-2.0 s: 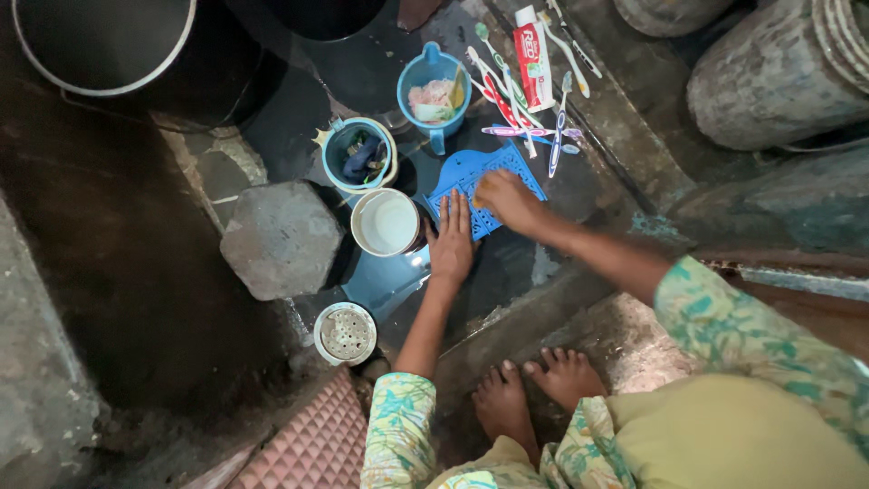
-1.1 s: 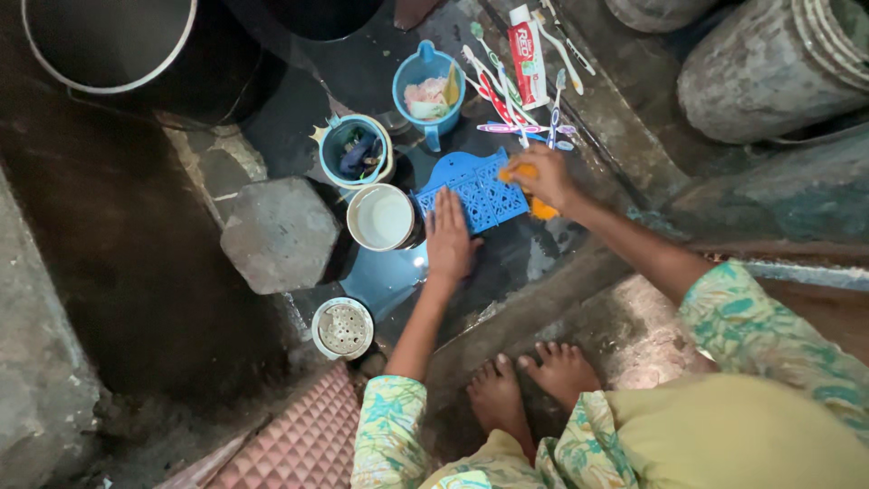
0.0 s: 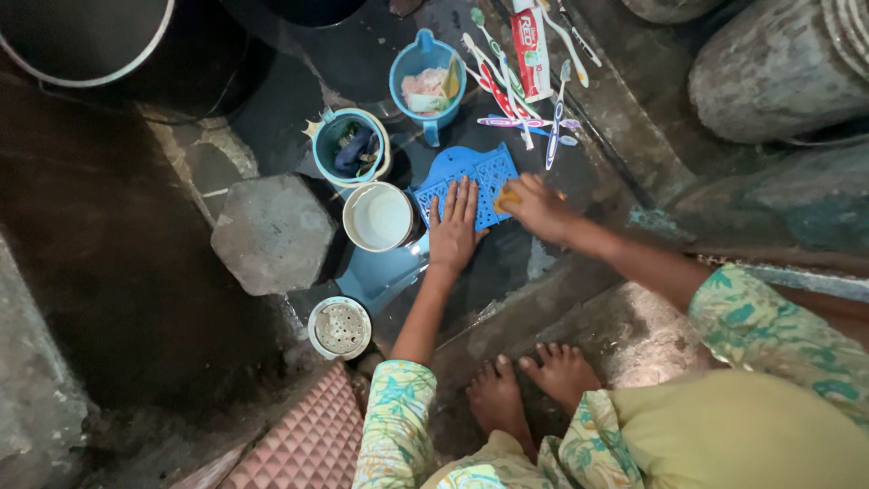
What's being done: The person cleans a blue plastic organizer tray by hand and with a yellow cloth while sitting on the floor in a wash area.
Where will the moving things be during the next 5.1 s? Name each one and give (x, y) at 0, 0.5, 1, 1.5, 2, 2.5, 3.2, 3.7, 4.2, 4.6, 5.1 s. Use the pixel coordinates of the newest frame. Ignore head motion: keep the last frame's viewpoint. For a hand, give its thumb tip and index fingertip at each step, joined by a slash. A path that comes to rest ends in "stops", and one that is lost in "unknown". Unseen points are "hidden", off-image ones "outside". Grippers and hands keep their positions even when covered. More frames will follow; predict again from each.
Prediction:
blue perforated plastic organizer tray: (470, 187) (467, 193) (470, 192) (468, 187) (469, 188) (469, 189) (471, 188) (471, 186) (482, 193) (487, 187) (478, 178)
yellow-orange cloth: (509, 197) (497, 173) (499, 168) (519, 201) (512, 182) (489, 164) (503, 186) (516, 225) (559, 220) (547, 187) (527, 164)
left hand: (485, 233)/(472, 183) (484, 236)/(472, 185) (485, 235)/(472, 184) (483, 234)/(473, 182) (482, 232)/(474, 181) (482, 230)/(474, 182) (475, 229)/(475, 181) (465, 218)/(472, 180) (476, 228)/(476, 177) (477, 192)/(469, 168) (488, 222)/(445, 184)
right hand: (505, 211)/(500, 204) (502, 197)/(494, 188) (497, 175)/(493, 169) (516, 211)/(512, 205) (512, 193)/(508, 186) (485, 169)/(485, 163) (502, 193)/(501, 189) (519, 232)/(519, 221) (550, 202)/(541, 178) (527, 178)/(538, 144) (510, 158)/(524, 131)

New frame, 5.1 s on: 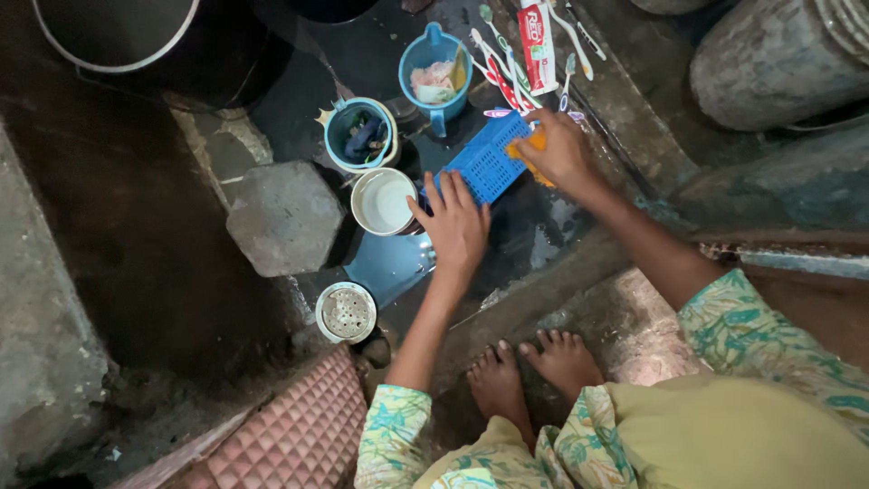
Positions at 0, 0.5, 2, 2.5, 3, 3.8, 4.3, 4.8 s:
blue perforated plastic organizer tray: (485, 164) (478, 166) (488, 170) (487, 171) (516, 203) (524, 207) (513, 190) (515, 202)
yellow-orange cloth: (534, 152) (497, 158) (524, 174) (521, 184) (551, 167) (604, 73) (637, 123) (602, 173)
left hand: (493, 207)/(453, 168) (491, 216)/(455, 176) (487, 216)/(450, 179) (486, 216)/(449, 180) (496, 214)/(469, 202) (519, 246)/(475, 191) (514, 234)/(469, 175) (520, 225)/(487, 168)
right hand: (517, 145)/(532, 120) (485, 166)/(487, 153) (494, 188)/(502, 184) (494, 195)/(501, 188) (552, 138)/(550, 140) (644, 40)/(633, 41) (662, 78)/(663, 86) (572, 174)/(569, 167)

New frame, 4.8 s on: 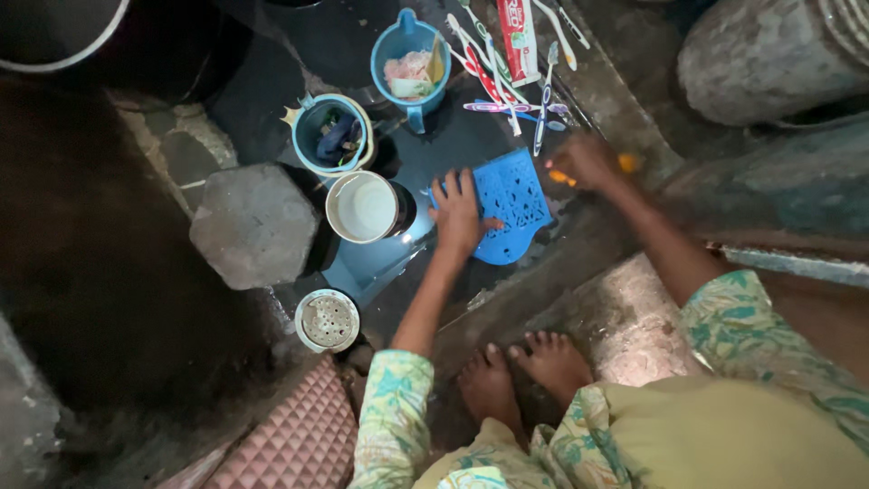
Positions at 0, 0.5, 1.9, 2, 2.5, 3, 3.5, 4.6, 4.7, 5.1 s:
blue perforated plastic organizer tray: (497, 205) (490, 204) (490, 207) (490, 204) (490, 206) (477, 199) (484, 205) (485, 204) (487, 208) (482, 202)
yellow-orange cloth: (587, 170) (575, 149) (439, 181) (436, 216) (436, 191) (465, 167) (473, 204) (533, 162) (532, 165) (495, 207)
left hand: (503, 229)/(466, 171) (495, 221)/(458, 170) (442, 233)/(438, 217) (438, 232)/(441, 218) (436, 230)/(439, 216) (448, 235)/(430, 212) (479, 257)/(434, 205) (490, 263)/(435, 205) (491, 260)/(434, 204) (491, 255)/(429, 203)
right hand: (556, 171)/(552, 164) (589, 109)/(580, 109) (447, 210)/(434, 197) (453, 238)/(439, 230) (446, 221)/(429, 210) (469, 199)/(458, 187) (480, 237)/(465, 225) (530, 195)/(525, 178) (527, 184)/(524, 167) (501, 237)/(491, 224)

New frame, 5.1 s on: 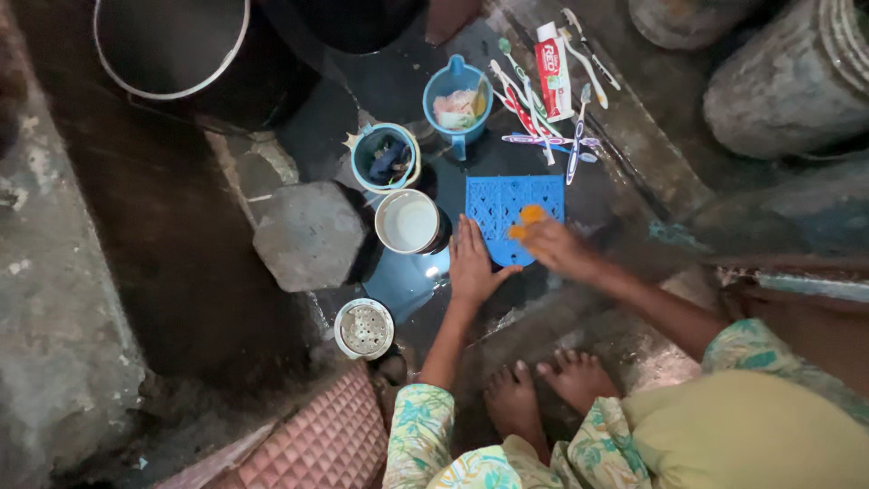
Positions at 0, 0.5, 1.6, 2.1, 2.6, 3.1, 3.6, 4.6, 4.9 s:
blue perforated plastic organizer tray: (515, 217) (497, 193) (498, 196) (498, 195) (498, 194) (498, 193) (496, 189) (502, 208) (499, 205)
yellow-orange cloth: (527, 223) (503, 211) (523, 192) (528, 183) (533, 198) (523, 218) (521, 215) (537, 177) (526, 183)
left hand: (522, 266)/(466, 216) (514, 248)/(460, 216) (471, 230)/(468, 205) (468, 228)/(468, 206) (467, 228)/(467, 205) (497, 244)/(466, 204) (506, 242)/(466, 202) (509, 263)/(467, 209) (512, 260)/(465, 203)
right hand: (531, 252)/(522, 238) (507, 236)/(498, 223) (528, 218)/(523, 211) (529, 206)/(521, 196) (527, 216)/(523, 206) (522, 224)/(521, 211) (518, 223)/(515, 211) (529, 174)/(537, 162) (523, 190)/(525, 175)

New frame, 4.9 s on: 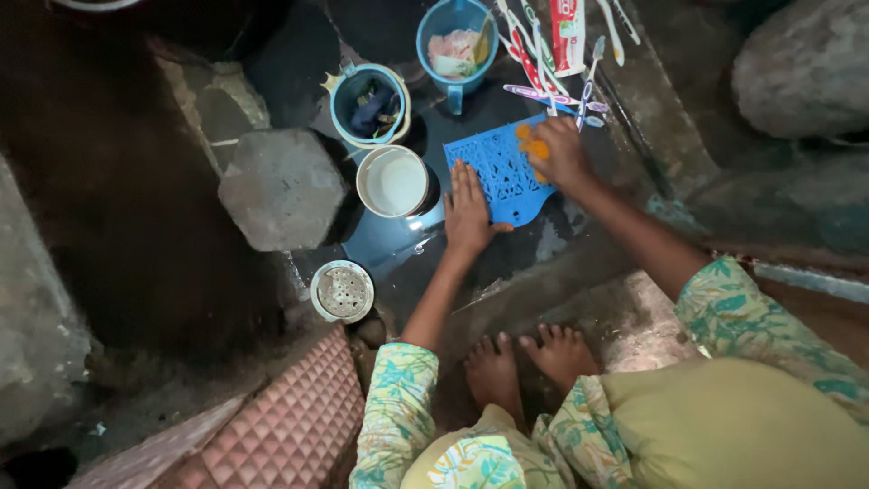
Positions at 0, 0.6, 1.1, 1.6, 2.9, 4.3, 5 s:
yellow-orange cloth: (534, 148) (514, 164) (543, 193) (519, 208) (540, 167) (474, 141) (497, 151)
left hand: (512, 232)/(466, 167) (512, 232)/(468, 165) (513, 233)/(466, 166) (514, 232)/(466, 166) (513, 235)/(467, 170) (491, 215)/(453, 184) (490, 215)/(450, 186)
right hand: (530, 155)/(534, 139) (512, 173)/(511, 158) (537, 204)/(534, 193) (528, 223)/(514, 211) (533, 167)/(534, 143) (475, 162)/(474, 152) (492, 174)/(491, 168)

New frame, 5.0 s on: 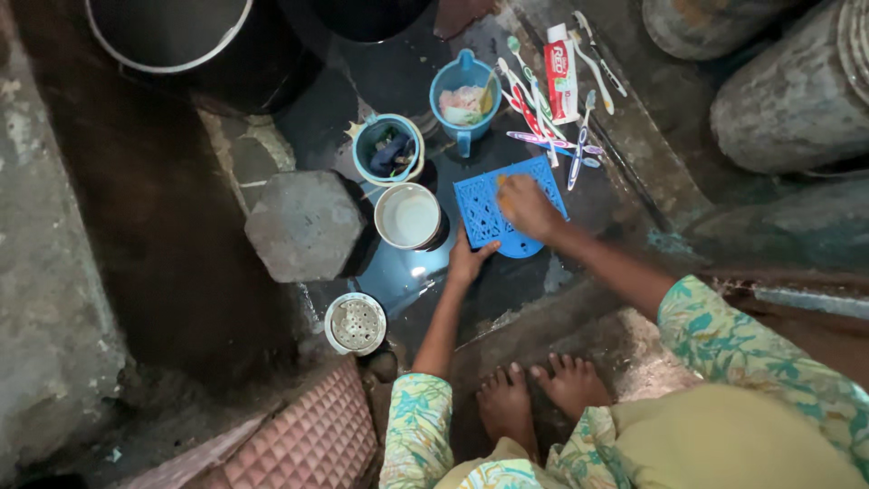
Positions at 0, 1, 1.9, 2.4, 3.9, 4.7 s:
yellow-orange cloth: (505, 185) (500, 184) (487, 195) (542, 178) (530, 230) (523, 234)
left hand: (499, 245)/(461, 218) (499, 249)/(467, 222) (496, 244)/(471, 223) (494, 241)/(471, 224) (481, 239)/(467, 222) (500, 245)/(509, 240)
right hand: (501, 205)/(501, 200) (495, 189)/(493, 173) (479, 216)/(481, 179) (536, 188)/(543, 160) (537, 254)/(518, 248) (525, 247)/(520, 241)

